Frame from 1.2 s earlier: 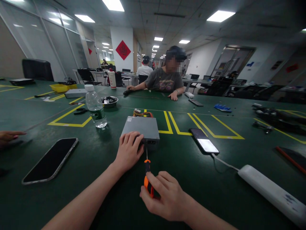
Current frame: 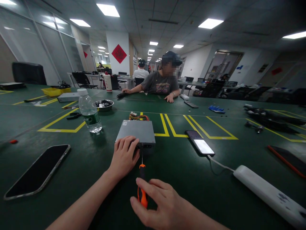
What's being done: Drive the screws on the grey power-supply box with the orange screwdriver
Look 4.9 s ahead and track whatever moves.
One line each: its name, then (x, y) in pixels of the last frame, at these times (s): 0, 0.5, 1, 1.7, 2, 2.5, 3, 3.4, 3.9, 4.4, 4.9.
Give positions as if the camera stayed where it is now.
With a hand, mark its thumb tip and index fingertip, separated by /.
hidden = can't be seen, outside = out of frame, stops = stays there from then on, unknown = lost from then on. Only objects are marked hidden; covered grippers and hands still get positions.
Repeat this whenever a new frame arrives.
orange and black screwdriver: (142, 178) (142, 175) (143, 174) (145, 174) (144, 176) (144, 174) (141, 177) (146, 175) (146, 175) (155, 166) (149, 170)
right hand: (141, 203)/(132, 202) (138, 209)/(136, 201) (139, 209)/(140, 196) (141, 200)/(139, 192) (142, 202)/(138, 191) (146, 199)/(139, 192) (141, 199)/(134, 193) (141, 198)/(140, 190) (140, 200)/(145, 191) (157, 182)/(156, 169) (148, 196)/(146, 187)

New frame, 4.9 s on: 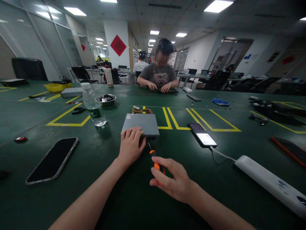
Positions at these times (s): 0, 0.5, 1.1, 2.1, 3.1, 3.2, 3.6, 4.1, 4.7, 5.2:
orange and black screwdriver: (155, 158) (153, 162) (152, 163) (167, 160) (158, 163) (158, 163) (158, 162) (159, 161) (157, 162) (162, 158)
right hand: (155, 181)/(153, 173) (154, 177)/(148, 173) (152, 174)/(151, 173) (168, 166)/(167, 168) (159, 191)/(153, 175) (157, 189)/(155, 174) (162, 191)/(154, 174) (163, 189)/(154, 174) (161, 185)/(150, 178) (166, 181)/(157, 167)

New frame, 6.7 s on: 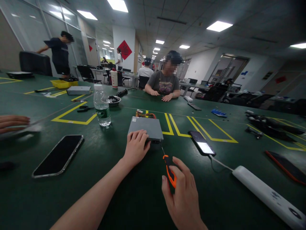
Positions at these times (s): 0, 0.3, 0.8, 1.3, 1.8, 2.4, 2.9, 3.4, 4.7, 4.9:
orange and black screwdriver: (168, 164) (171, 163) (173, 163) (170, 166) (162, 167) (157, 167) (158, 166) (156, 167) (160, 167) (158, 169)
right hand: (167, 176)/(168, 166) (169, 173)/(171, 164) (171, 172)/(176, 162) (170, 173)/(169, 169) (164, 175)/(161, 169) (154, 178)/(150, 173) (158, 176)/(156, 165) (157, 181)/(154, 169) stops

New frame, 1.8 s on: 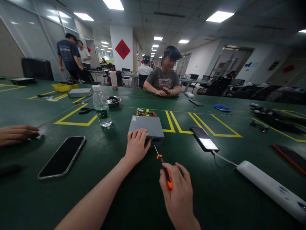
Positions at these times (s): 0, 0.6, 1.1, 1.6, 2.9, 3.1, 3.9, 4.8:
orange and black screwdriver: (163, 164) (158, 165) (159, 164) (157, 165) (161, 165) (159, 167) (154, 165) (154, 166)
right hand: (165, 172)/(161, 167) (155, 176)/(152, 171) (158, 174)/(157, 163) (158, 179)/(155, 167) (161, 177)/(158, 167) (159, 178)/(157, 167) (155, 179)/(147, 172) (153, 195)/(150, 179)

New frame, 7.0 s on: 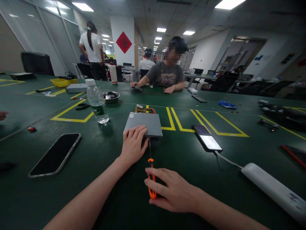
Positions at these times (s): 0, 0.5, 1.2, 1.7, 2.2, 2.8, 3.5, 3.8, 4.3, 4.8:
orange and black screwdriver: (151, 170) (153, 170) (151, 170) (154, 170) (167, 169) (169, 167) (162, 169) stops
right hand: (149, 202)/(147, 184) (150, 203)/(151, 181) (147, 202)/(146, 182) (155, 203)/(155, 186) (169, 194)/(169, 183) (170, 187)/(170, 179) (163, 198)/(162, 183) (161, 197)/(158, 183) (159, 202)/(155, 183) (160, 199)/(155, 183)

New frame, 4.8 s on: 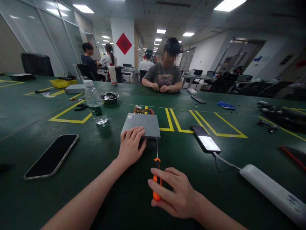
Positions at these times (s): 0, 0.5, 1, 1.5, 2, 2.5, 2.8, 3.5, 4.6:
right hand: (156, 201)/(151, 185) (157, 201)/(153, 183) (157, 203)/(152, 182) (155, 200)/(152, 184) (154, 197)/(155, 188) (156, 199)/(157, 187) (158, 199)/(153, 185) (156, 201)/(159, 188) (155, 198)/(151, 185)

